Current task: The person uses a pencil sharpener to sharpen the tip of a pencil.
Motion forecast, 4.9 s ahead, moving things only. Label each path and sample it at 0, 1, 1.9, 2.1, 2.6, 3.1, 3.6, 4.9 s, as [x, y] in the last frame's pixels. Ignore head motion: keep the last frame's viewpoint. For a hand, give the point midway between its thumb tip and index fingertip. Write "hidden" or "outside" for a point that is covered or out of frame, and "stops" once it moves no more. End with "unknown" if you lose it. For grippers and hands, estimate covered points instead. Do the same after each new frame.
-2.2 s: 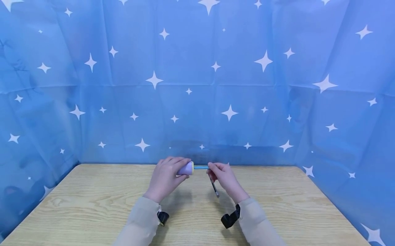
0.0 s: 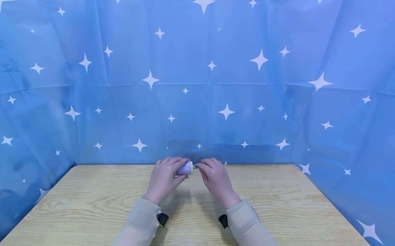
lavender pencil sharpener: [185, 168] [185, 168] [185, 168] [185, 169] [177, 164] stops
light blue pencil: [196, 167] [197, 167] [197, 167] [197, 167] [204, 164] [204, 163] [204, 163] [210, 162]
left hand: [193, 169] [193, 169] [193, 169] [193, 169] [185, 164] stops
right hand: [202, 168] [202, 169] [202, 169] [202, 169] [211, 165] [211, 164] [212, 164] [215, 164]

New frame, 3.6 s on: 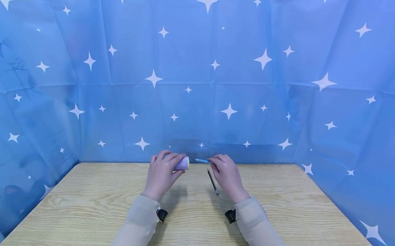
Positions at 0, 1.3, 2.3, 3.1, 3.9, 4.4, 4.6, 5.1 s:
light blue pencil: [207, 162] [213, 161] [221, 166] [228, 171] [232, 177] [233, 179] stops
right hand: [214, 163] [218, 163] [226, 167] [234, 173] [237, 178] stops

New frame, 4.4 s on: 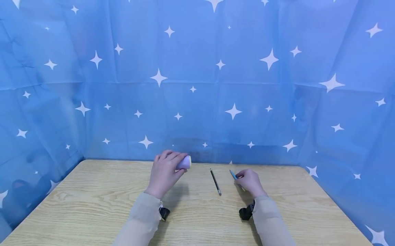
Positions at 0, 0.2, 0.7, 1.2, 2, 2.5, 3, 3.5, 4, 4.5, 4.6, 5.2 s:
black pencil: [215, 182] [215, 182] [215, 182] [215, 182] [215, 182] [215, 182] [215, 183] [217, 183] [218, 170] [218, 161] [218, 160] [213, 161]
right hand: [240, 180] [240, 181] [239, 181] [236, 176] [217, 180] [220, 185] [220, 186] [223, 186] [224, 173] [226, 162] [226, 161] [222, 161]

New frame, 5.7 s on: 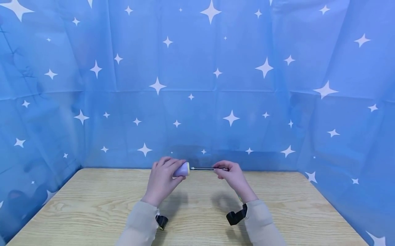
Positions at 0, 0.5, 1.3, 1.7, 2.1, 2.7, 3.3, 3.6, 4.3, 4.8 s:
black pencil: [209, 169] [207, 170] [205, 171] [205, 171] [205, 171] [205, 172] [204, 173] [203, 172] [201, 168] [201, 168]
right hand: [219, 169] [216, 169] [212, 170] [212, 171] [212, 170] [211, 171] [210, 172] [211, 167] [219, 167] [219, 167]

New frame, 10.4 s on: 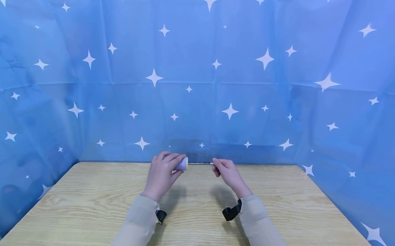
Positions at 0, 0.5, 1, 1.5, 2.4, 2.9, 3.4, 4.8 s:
right hand: [218, 166] [217, 159] [216, 158] [216, 160] [216, 163] [217, 164] [218, 164] [214, 160]

